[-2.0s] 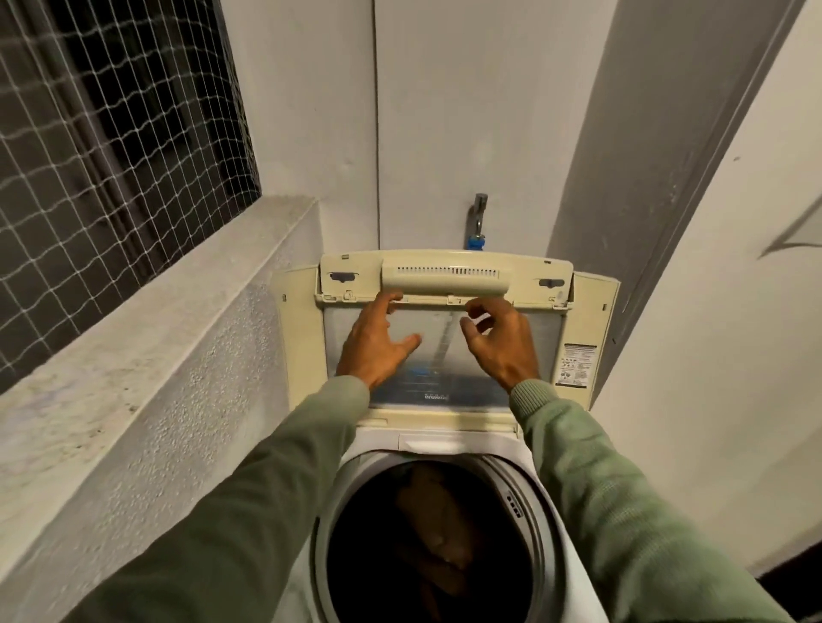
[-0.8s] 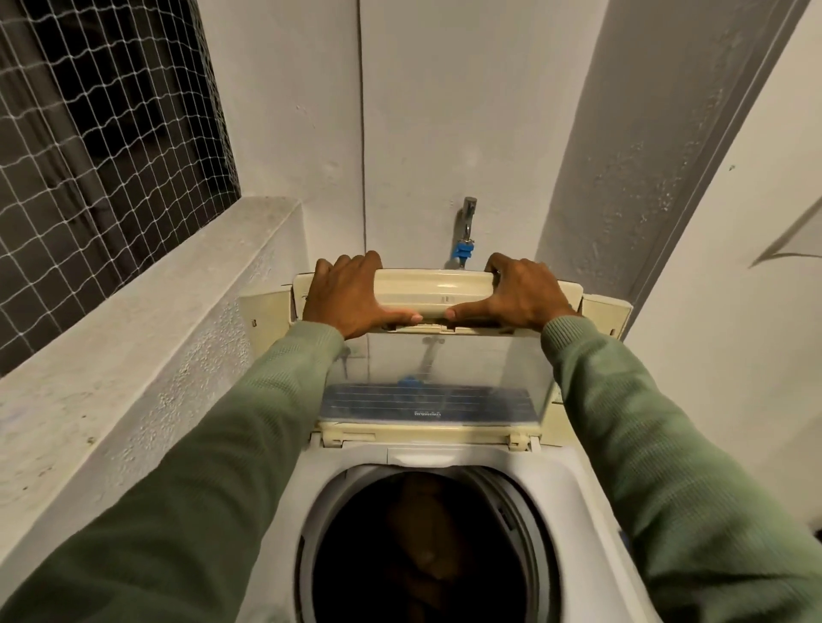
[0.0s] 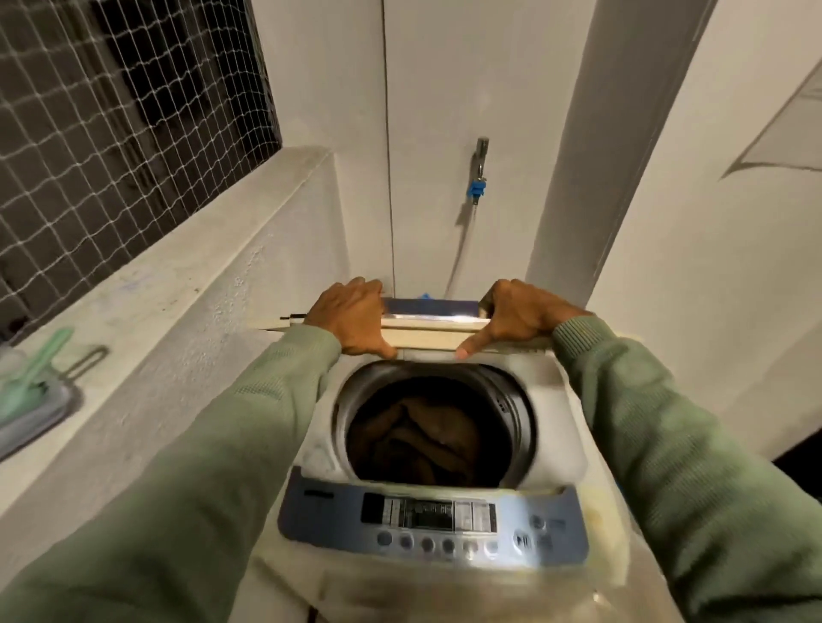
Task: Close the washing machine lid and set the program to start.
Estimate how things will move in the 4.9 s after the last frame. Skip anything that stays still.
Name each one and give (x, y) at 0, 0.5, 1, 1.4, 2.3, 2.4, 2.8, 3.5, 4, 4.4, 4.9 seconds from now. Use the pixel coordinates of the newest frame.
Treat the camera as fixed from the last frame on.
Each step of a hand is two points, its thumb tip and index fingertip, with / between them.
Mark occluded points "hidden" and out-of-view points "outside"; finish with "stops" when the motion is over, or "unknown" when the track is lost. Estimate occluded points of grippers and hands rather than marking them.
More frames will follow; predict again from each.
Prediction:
washing machine lid with glass window: (432, 321) (435, 398) (433, 403) stops
left hand: (399, 354)/(381, 315) (400, 493)/(375, 458) (379, 467)/(377, 466) (377, 475)/(378, 459) (373, 487)/(369, 453) (365, 482)/(365, 450) (350, 480)/(344, 449) (354, 480)/(347, 451) (352, 483)/(347, 452) (385, 512)/(359, 448) (393, 555)/(360, 444)
right hand: (457, 354)/(485, 332) (445, 466)/(488, 485) (461, 474)/(480, 487) (461, 476)/(476, 484) (541, 498)/(537, 465) (547, 502)/(539, 464) (538, 518)/(539, 465) (531, 515)/(535, 462) (536, 505)/(537, 461) stops

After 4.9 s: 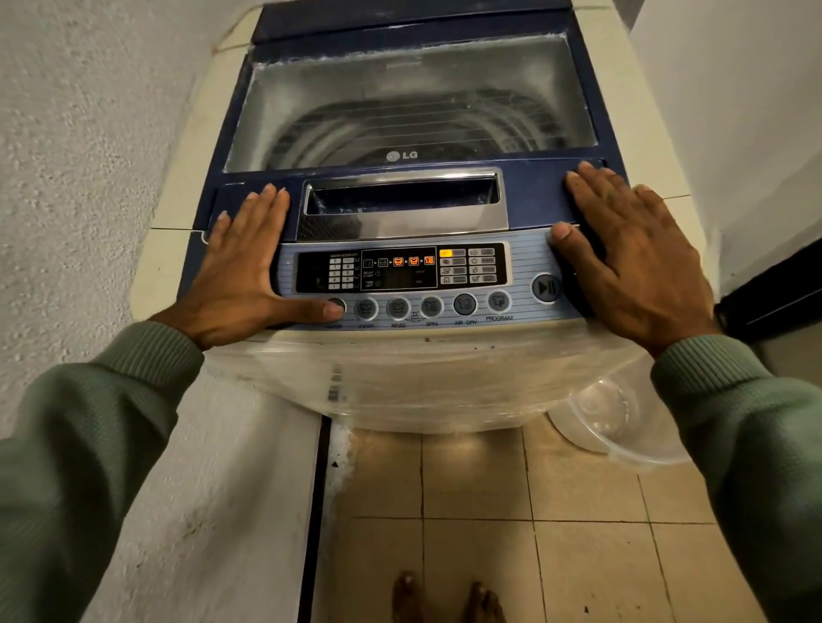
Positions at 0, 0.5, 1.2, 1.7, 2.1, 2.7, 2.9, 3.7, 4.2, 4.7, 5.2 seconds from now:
left hand: (338, 313)/(282, 183) (358, 320)/(288, 189) (356, 309)/(287, 189) (370, 310)/(283, 187) (380, 310)/(288, 191) (307, 231)/(285, 200) (303, 229)/(288, 191) (306, 229)/(288, 189) (306, 230)/(285, 189) (296, 229)/(285, 189) (279, 227)/(275, 185)
right hand: (565, 223)/(579, 167) (555, 230)/(577, 168) (553, 230)/(577, 168) (550, 230)/(575, 169) (546, 228)/(573, 167) (554, 242)/(574, 170) (558, 252)/(573, 167) (540, 276)/(571, 167) (533, 274)/(572, 169) (581, 207)/(575, 169) (592, 196)/(587, 167)

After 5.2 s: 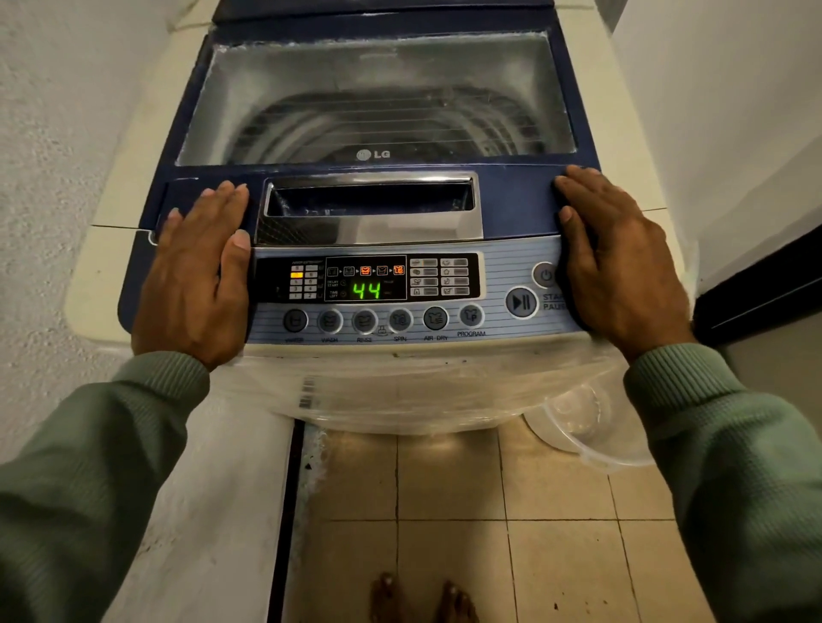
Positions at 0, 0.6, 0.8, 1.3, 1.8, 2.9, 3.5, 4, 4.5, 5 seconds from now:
left hand: (233, 230)/(231, 182) (234, 231)/(231, 185) (235, 231)/(230, 185) (234, 233)/(230, 185) (232, 231)/(229, 184) (235, 231)/(230, 185) (236, 232)/(234, 185) (239, 236)/(234, 184) (250, 240)/(236, 180) (252, 239)/(238, 181)
right hand: (570, 206)/(566, 175) (569, 207)/(568, 170) (571, 206)/(570, 169) (573, 206)/(570, 168) (573, 206)/(570, 168) (575, 205)/(568, 174) (576, 198)/(567, 176) (585, 197)/(579, 169) (575, 196)/(575, 168) (564, 199)/(572, 170)

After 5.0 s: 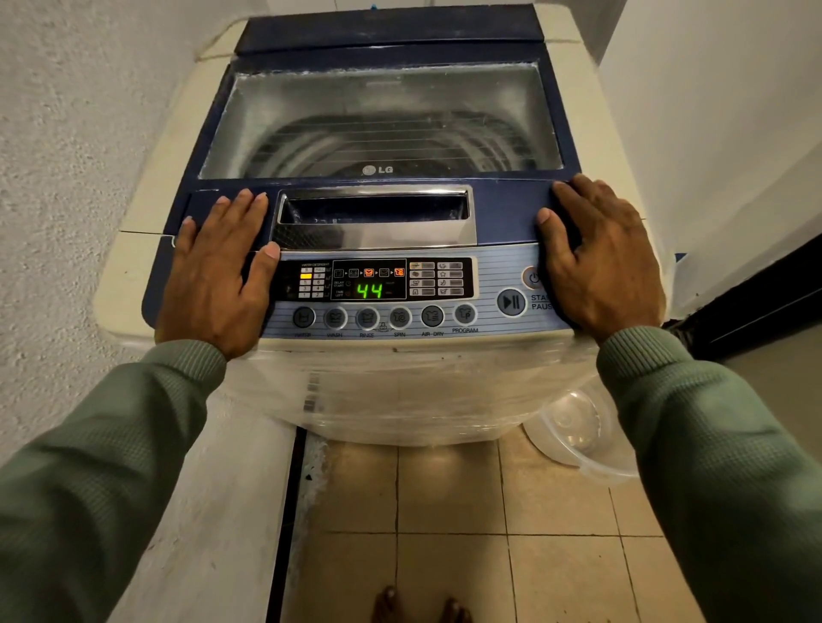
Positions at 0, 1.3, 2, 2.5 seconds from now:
right hand: (550, 209)/(559, 184) (534, 214)/(558, 181) (534, 223)/(560, 178) (532, 202)/(555, 179)

